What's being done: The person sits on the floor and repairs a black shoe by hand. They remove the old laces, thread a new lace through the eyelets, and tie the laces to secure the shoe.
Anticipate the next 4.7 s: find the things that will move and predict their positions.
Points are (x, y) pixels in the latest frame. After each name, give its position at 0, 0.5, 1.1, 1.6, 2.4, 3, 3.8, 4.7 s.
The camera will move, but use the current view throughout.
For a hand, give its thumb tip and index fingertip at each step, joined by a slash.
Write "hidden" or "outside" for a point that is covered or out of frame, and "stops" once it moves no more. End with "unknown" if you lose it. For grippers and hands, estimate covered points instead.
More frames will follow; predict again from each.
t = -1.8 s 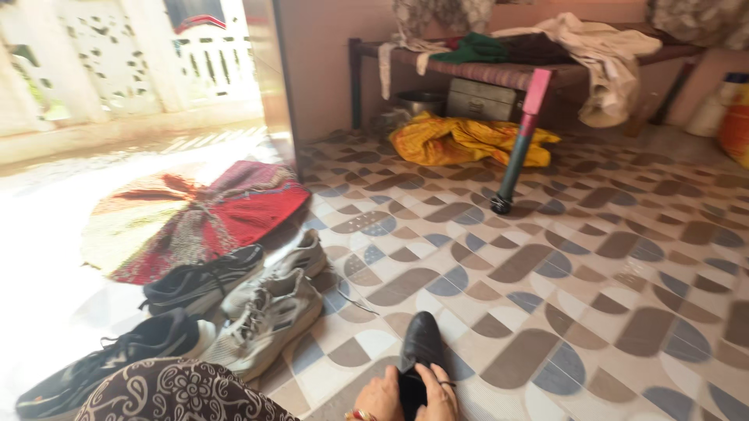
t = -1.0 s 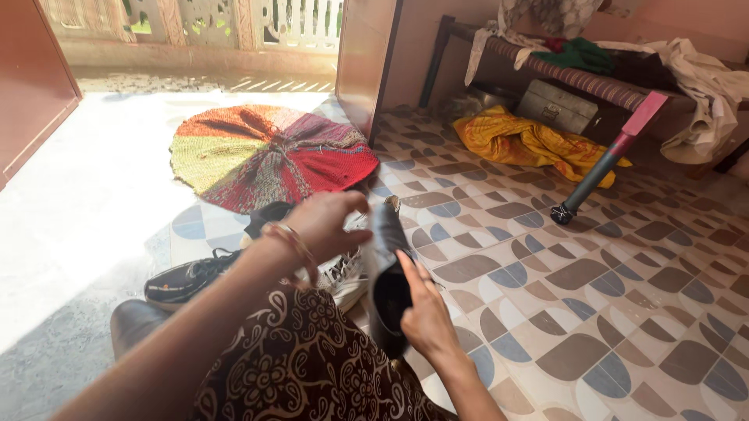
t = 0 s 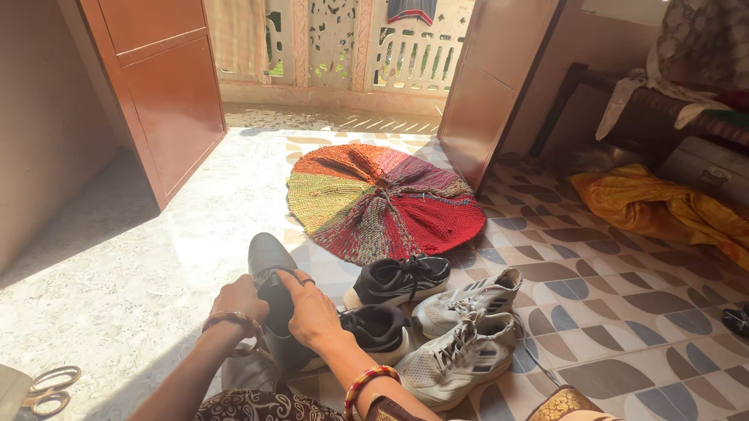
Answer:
black leather dress shoe: (276, 295) (273, 289) (321, 259) (390, 274) (349, 312) (372, 330) (364, 327) (368, 324)
black leather dress shoe: (248, 372) (245, 375) (353, 366) (459, 321) stops
black sneaker with white sole: (369, 333) (369, 333) (387, 311) (497, 304) stops
thin black shoelace: hidden (272, 269) (319, 243) (389, 252) (352, 295) (385, 308) (405, 334) (365, 330)
left hand: (256, 307)/(248, 297) (245, 376)/(208, 362) (336, 319)/(310, 313) (385, 318)/(384, 319) (333, 344)/(320, 318) (354, 363)/(336, 347) (344, 353)/(352, 314) (349, 346)/(350, 337)
right hand: (304, 321)/(283, 276) (294, 310)/(279, 268) (344, 275)/(325, 241) (415, 286)/(401, 252) (362, 320)/(360, 300) (398, 342)/(400, 314) (361, 372)/(369, 356) (371, 342)/(371, 332)

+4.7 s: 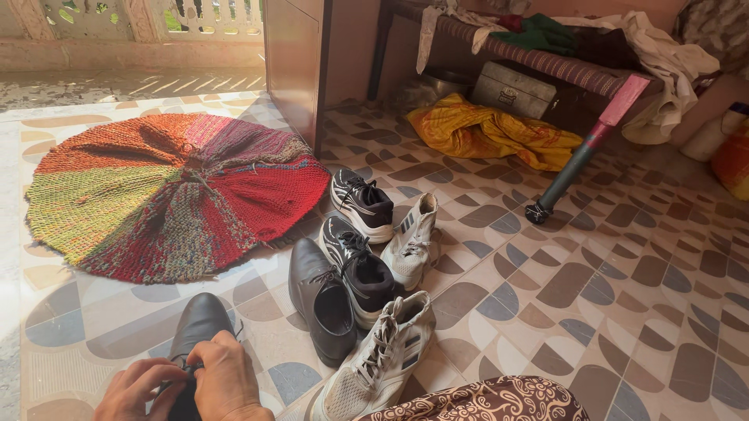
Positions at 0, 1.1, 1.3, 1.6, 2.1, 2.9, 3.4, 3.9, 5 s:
black leather dress shoe: (197, 351) (175, 379) (175, 381) (176, 385) (173, 368) (193, 370) (202, 377) (167, 397) (268, 224)
thin black shoelace: (193, 360) (171, 374) (173, 380) (175, 376) (181, 369) (189, 359) (196, 345) (150, 341) (268, 193)
left hand: (183, 385)/(180, 374) (181, 392)/(162, 358) (174, 401)/(173, 368) (175, 390)/(171, 382) (176, 389)/(176, 357) (162, 398)/(156, 366) (174, 390)/(158, 361) outside/(90, 411) (237, 213)/(232, 194)
right hand: (197, 377)/(193, 365) (196, 391)/(186, 368) (190, 389)/(189, 372) (179, 379)/(189, 373) (147, 377)/(153, 376) (190, 412)/(208, 347) (220, 369)/(228, 315) (206, 346)/(216, 305) (274, 210)/(296, 190)

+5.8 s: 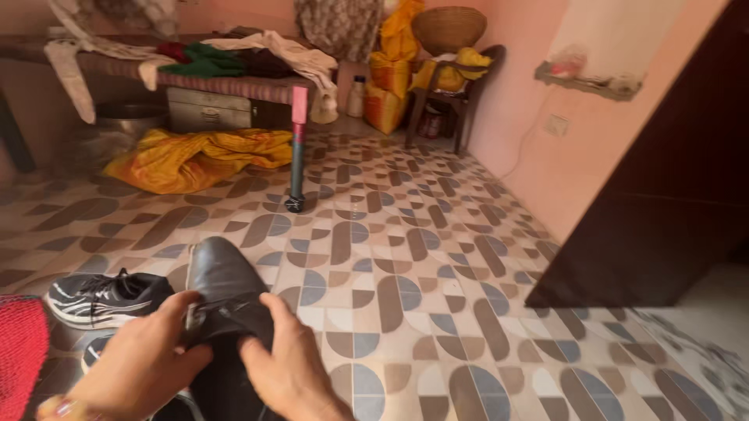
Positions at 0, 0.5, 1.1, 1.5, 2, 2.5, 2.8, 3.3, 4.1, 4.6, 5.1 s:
black leather dress shoe: (225, 322) (422, 399) (415, 383) (427, 395) (415, 397) (407, 394) stops
thin black shoelace: (222, 309) (391, 368) (388, 376) (392, 368) (391, 379) (384, 387) (390, 385) (386, 388) (389, 394) (387, 389) (396, 396)
left hand: (207, 345)/(198, 291) (371, 393)/(359, 355) (372, 395)/(376, 361) (389, 398)/(384, 383) (378, 402)/(381, 376) (372, 404)/(368, 378) (380, 402)/(384, 381) (365, 398)/(380, 383) (376, 401)/(380, 394) (376, 380)/(374, 373) (372, 378)/(363, 377)
right hand: (247, 334)/(269, 292) (409, 395)/(415, 358) (392, 394)/(406, 382) (405, 376)/(407, 372) outside/(403, 401) (398, 407)/(403, 388) (398, 406)/(395, 379) (396, 395)/(401, 393) (396, 410)/(398, 390) (394, 406)/(399, 396) (415, 368)/(408, 380)

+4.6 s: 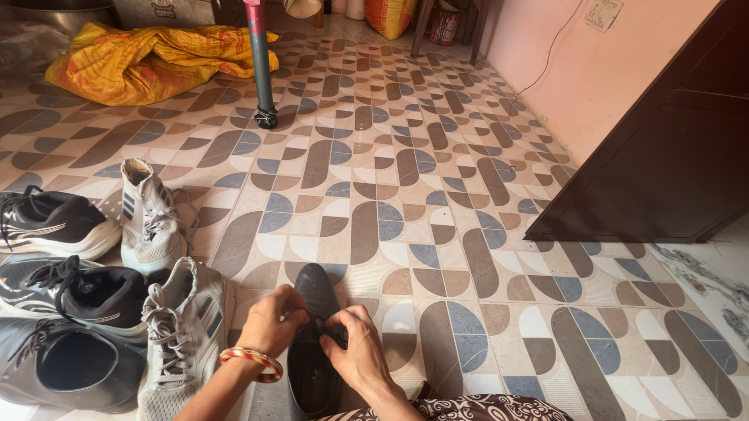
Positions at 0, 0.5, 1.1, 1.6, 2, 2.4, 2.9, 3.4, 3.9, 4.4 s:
black leather dress shoe: (315, 334) (309, 334) (312, 339) (326, 337) (322, 333) (321, 325) (311, 330) (311, 330) (311, 330) (291, 367)
thin black shoelace: (316, 322) (325, 329) (288, 319) (297, 314) (294, 310) (286, 297) (278, 295) (289, 292) (275, 316) (266, 343)
left hand: (302, 313)/(301, 305) (297, 311)/(287, 310) (290, 289)/(289, 285) (290, 307)/(288, 293) (285, 288)/(286, 286) (267, 280)/(267, 280) (255, 266)/(257, 265) (268, 247)/(270, 243) (255, 294)/(256, 293) (235, 305)/(242, 285)
right hand: (322, 340)/(330, 329) (348, 299)/(341, 311) (328, 335)/(330, 307) (343, 320)/(335, 301) (345, 319)/(338, 295) (331, 319)/(319, 287) (239, 336)/(238, 334) (209, 400)/(211, 382) (301, 345)/(308, 319) (328, 366)/(313, 333)

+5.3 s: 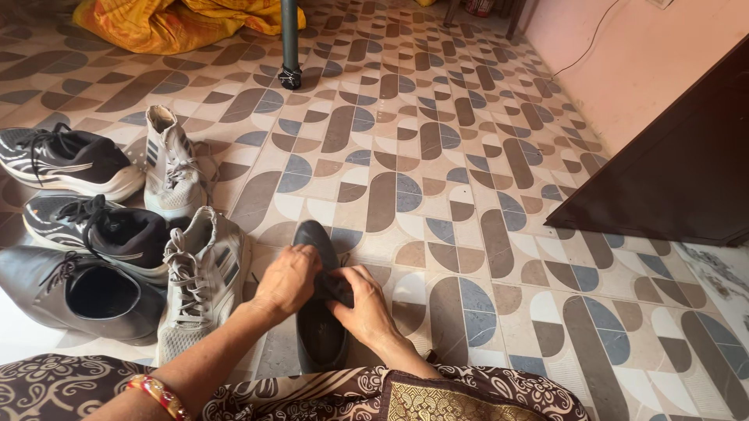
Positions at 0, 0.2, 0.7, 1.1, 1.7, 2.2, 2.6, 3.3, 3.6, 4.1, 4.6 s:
black leather dress shoe: (320, 292) (315, 298) (313, 296) (311, 296) (321, 297) (327, 294) (331, 293) stops
thin black shoelace: (324, 276) (325, 281) (307, 282) (308, 280) (316, 273) (331, 271) (335, 274) (333, 276) (314, 276) (323, 264) (302, 278)
left hand: (311, 269)/(313, 265) (300, 264)/(306, 263) (297, 280)/(298, 273) (289, 269)/(292, 269) (294, 270)/(302, 265) (312, 279)/(327, 271) (323, 284)/(329, 279) (344, 270)/(319, 277) (326, 240)/(308, 266) (327, 237)/(314, 261) (298, 221)/(303, 239)
right hand: (333, 305)/(335, 278) (342, 294)/(347, 287) (332, 299)/(336, 274) (344, 298)/(340, 276) (358, 300)/(353, 274) (357, 299)/(347, 267) (349, 290)/(347, 268) (356, 292)/(343, 273) (350, 291)/(345, 275) (347, 292)/(344, 277) (345, 289)/(346, 284)

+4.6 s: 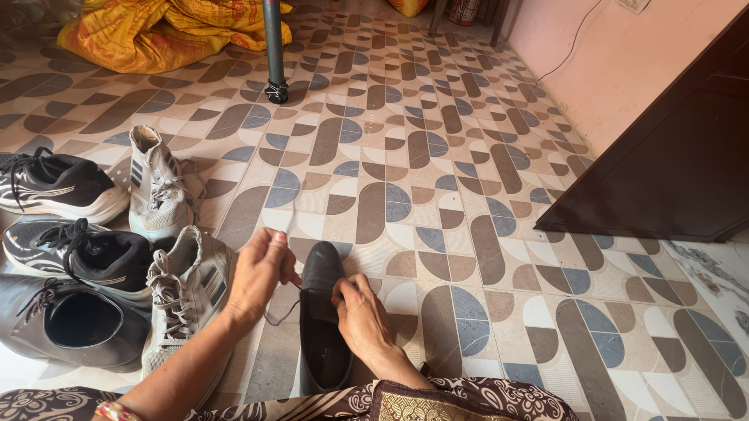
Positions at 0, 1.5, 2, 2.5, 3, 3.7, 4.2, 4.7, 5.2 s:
black leather dress shoe: (323, 313) (326, 321) (328, 320) (321, 323) (339, 327) (309, 311) (302, 320) (310, 323) (310, 323)
thin black shoelace: (290, 292) (321, 291) (326, 283) (319, 274) (338, 295) (315, 282) (321, 286) (314, 260) (310, 265)
left hand: (284, 234)/(290, 252) (314, 289)/(313, 285) (321, 279)/(317, 278) (311, 262)/(306, 262) (336, 317)/(325, 295) (295, 288)/(280, 280) (320, 288)/(316, 271) (299, 244)/(304, 240) (295, 237)/(296, 234)
right hand: (336, 301)/(336, 296) (344, 291)/(338, 277) (342, 286)/(337, 277) (344, 278)/(344, 292) (352, 272)/(349, 287) (337, 282)/(346, 284) (327, 283)/(333, 281) (331, 277)/(328, 271) (336, 285)/(326, 281)

